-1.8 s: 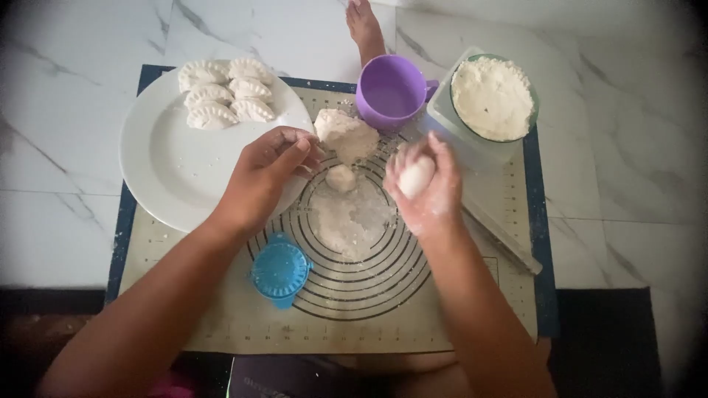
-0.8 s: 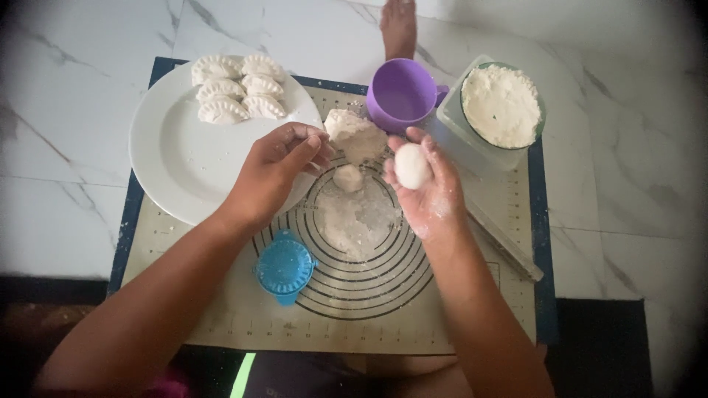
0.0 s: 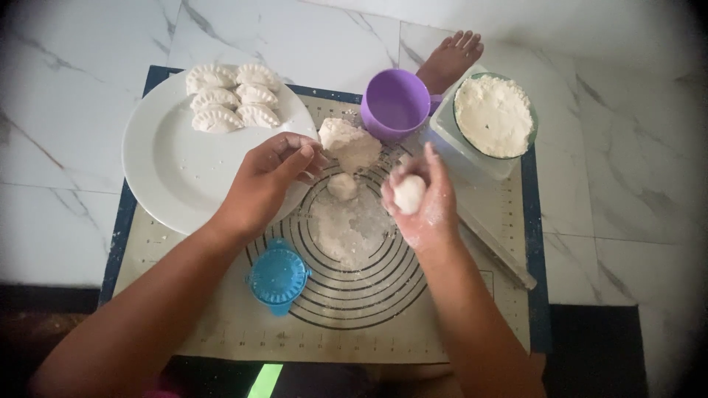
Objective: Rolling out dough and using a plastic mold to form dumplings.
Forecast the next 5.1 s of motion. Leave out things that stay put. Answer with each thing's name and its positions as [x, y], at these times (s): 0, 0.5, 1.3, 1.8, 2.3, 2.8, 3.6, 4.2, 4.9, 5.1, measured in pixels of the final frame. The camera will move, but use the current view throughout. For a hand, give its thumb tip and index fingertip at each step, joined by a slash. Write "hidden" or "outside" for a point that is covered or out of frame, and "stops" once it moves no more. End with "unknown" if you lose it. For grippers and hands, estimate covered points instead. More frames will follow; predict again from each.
smooth white dough piece: [409, 195] [398, 172] [406, 181] [406, 179] [413, 199] [417, 187] [405, 182] [399, 178] [408, 176] [405, 173]
right hand: [435, 146]/[407, 166] [414, 147]/[398, 144] [423, 151]/[402, 149] [427, 158]/[407, 154] [435, 149]/[410, 184] [446, 148]/[414, 165] [422, 157]/[407, 148] [439, 157]/[406, 151] [439, 149]/[413, 148] [420, 154]/[404, 141]

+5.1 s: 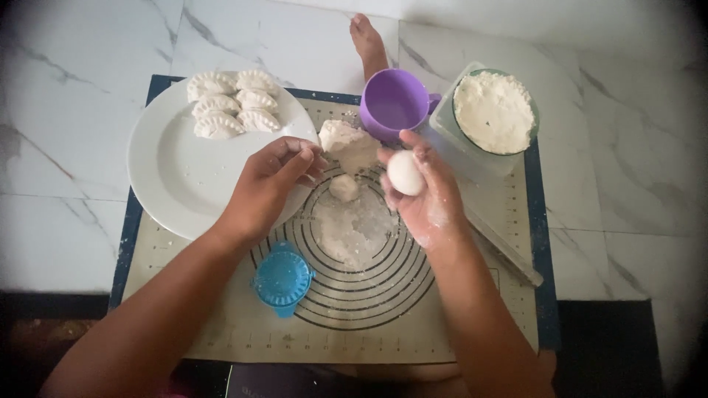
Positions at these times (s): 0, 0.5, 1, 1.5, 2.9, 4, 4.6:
smooth white dough piece: [406, 172] [424, 199] [420, 179] [412, 174] [405, 185] [421, 179] [390, 177]
left hand: [308, 150]/[320, 152] [308, 150]/[320, 151] [310, 150]/[322, 150] [310, 150]/[322, 151] [308, 150]/[321, 151] [308, 151]/[320, 151] [333, 175]/[343, 168]
right hand: [420, 153]/[403, 140] [449, 149]/[427, 182] [433, 154]/[415, 155] [432, 156]/[413, 136] [422, 155]/[402, 151] [445, 150]/[416, 155] [381, 185]/[386, 150]

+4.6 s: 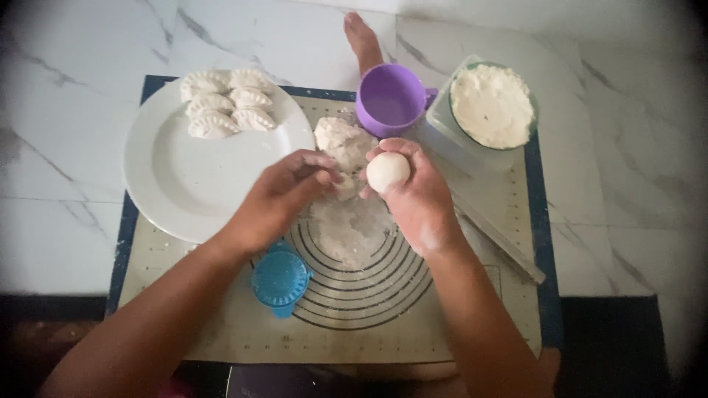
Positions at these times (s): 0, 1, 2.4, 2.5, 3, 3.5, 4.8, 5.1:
smooth white dough piece: [388, 172] [342, 209] [341, 211] [341, 210] [347, 190] [352, 187] [341, 198] [339, 202]
left hand: [329, 171]/[339, 164] [343, 242]/[350, 197] [350, 227]/[349, 204] [350, 227]/[349, 206] [345, 199]/[345, 172] [345, 206]/[338, 171] [334, 197]/[346, 170] [344, 204]/[356, 182]
right hand: [378, 181]/[384, 145] [328, 225]/[335, 187] [326, 231]/[334, 186] [325, 231]/[335, 185] [338, 220]/[359, 165] [354, 194]/[361, 179] [344, 220]/[346, 172] [342, 225]/[347, 185]

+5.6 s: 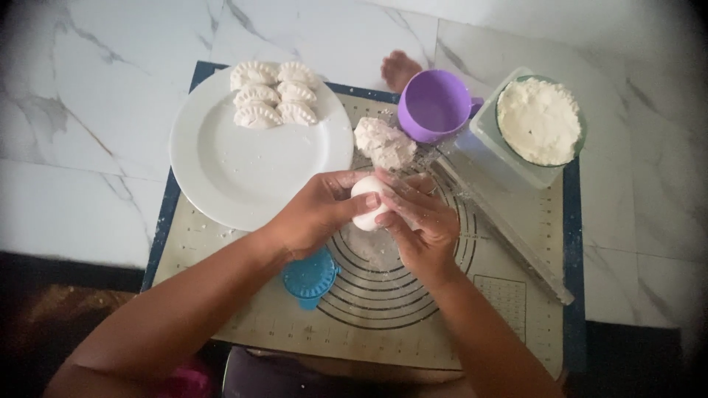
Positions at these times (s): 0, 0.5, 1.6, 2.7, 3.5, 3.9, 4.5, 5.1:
smooth white dough piece: [371, 203] [375, 195] [401, 167] [386, 187] [386, 221] [407, 191] [382, 172] [381, 169]
left hand: [379, 202]/[389, 186] [376, 195]/[382, 184] [394, 187]/[378, 153] [372, 197]/[372, 165] [369, 228]/[373, 185] [388, 203]/[388, 159] [372, 179]/[366, 143] [370, 177]/[362, 135]
right hand: [374, 218]/[378, 194] [391, 192]/[382, 180] [425, 145]/[410, 140] [389, 180]/[390, 181] [396, 215]/[397, 212] [424, 201]/[412, 182] [393, 160]/[391, 170] [398, 161]/[394, 166]

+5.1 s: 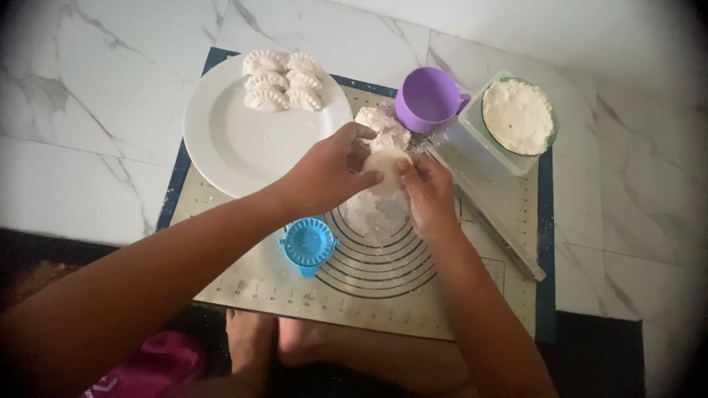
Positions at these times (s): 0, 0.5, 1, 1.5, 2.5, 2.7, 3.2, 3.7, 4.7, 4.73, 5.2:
left hand: [379, 178]/[371, 138] [385, 180]/[382, 149] [388, 165]/[390, 144] [382, 167]/[382, 148] [386, 167]/[387, 142] [386, 172]/[383, 143] [384, 167]/[385, 145] [384, 169]/[383, 135] [387, 172]/[384, 136] [387, 171]/[385, 139] [384, 168]/[388, 146]
right hand: [401, 166]/[397, 171] [413, 159]/[405, 162] [408, 154]/[403, 160] [400, 166]/[397, 170] [403, 159]/[398, 150] [404, 159]/[399, 161] [402, 161]/[395, 163] [403, 160]/[398, 166] [404, 163]/[400, 165] [405, 163]/[399, 164] [400, 161]/[396, 153]

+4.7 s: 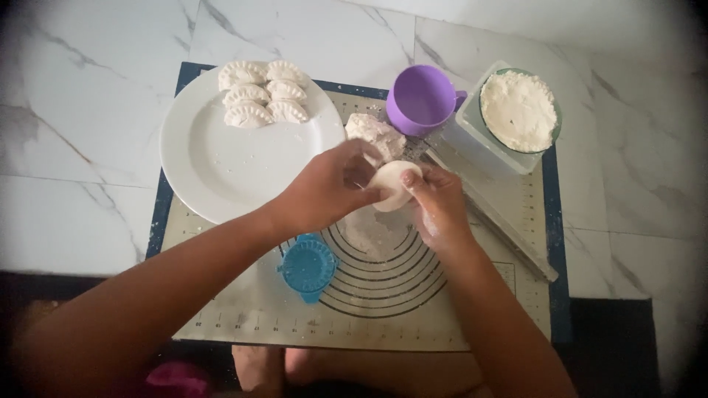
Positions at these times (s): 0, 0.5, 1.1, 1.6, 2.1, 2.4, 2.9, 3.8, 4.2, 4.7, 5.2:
smooth white dough piece: [395, 186] [390, 188] [390, 185] [386, 187] [385, 187] [388, 182] [389, 185] [379, 192] [396, 239] stops
metal rolling pin: [490, 212] [490, 212] [490, 212] [490, 212] [490, 212] [490, 212] [490, 212] [490, 212] [490, 212] [460, 193] [475, 201]
left hand: [387, 193]/[382, 156] [384, 190]/[386, 163] [380, 189]/[380, 160] [381, 196]/[377, 151] [375, 186]/[376, 158] [379, 186]/[378, 159] [385, 186]/[383, 155] [358, 149]/[352, 130] [331, 172]/[330, 152] [335, 299]/[341, 255] [295, 282]/[316, 256]
right hand: [404, 175]/[398, 175] [399, 176]/[393, 165] [400, 178]/[400, 175] [398, 176]/[398, 174] [397, 171]/[389, 166] [402, 164]/[392, 156] [404, 166]/[395, 167] [385, 175]/[383, 165] [419, 235]/[424, 213] [481, 233]/[493, 216] [502, 244]/[510, 227]

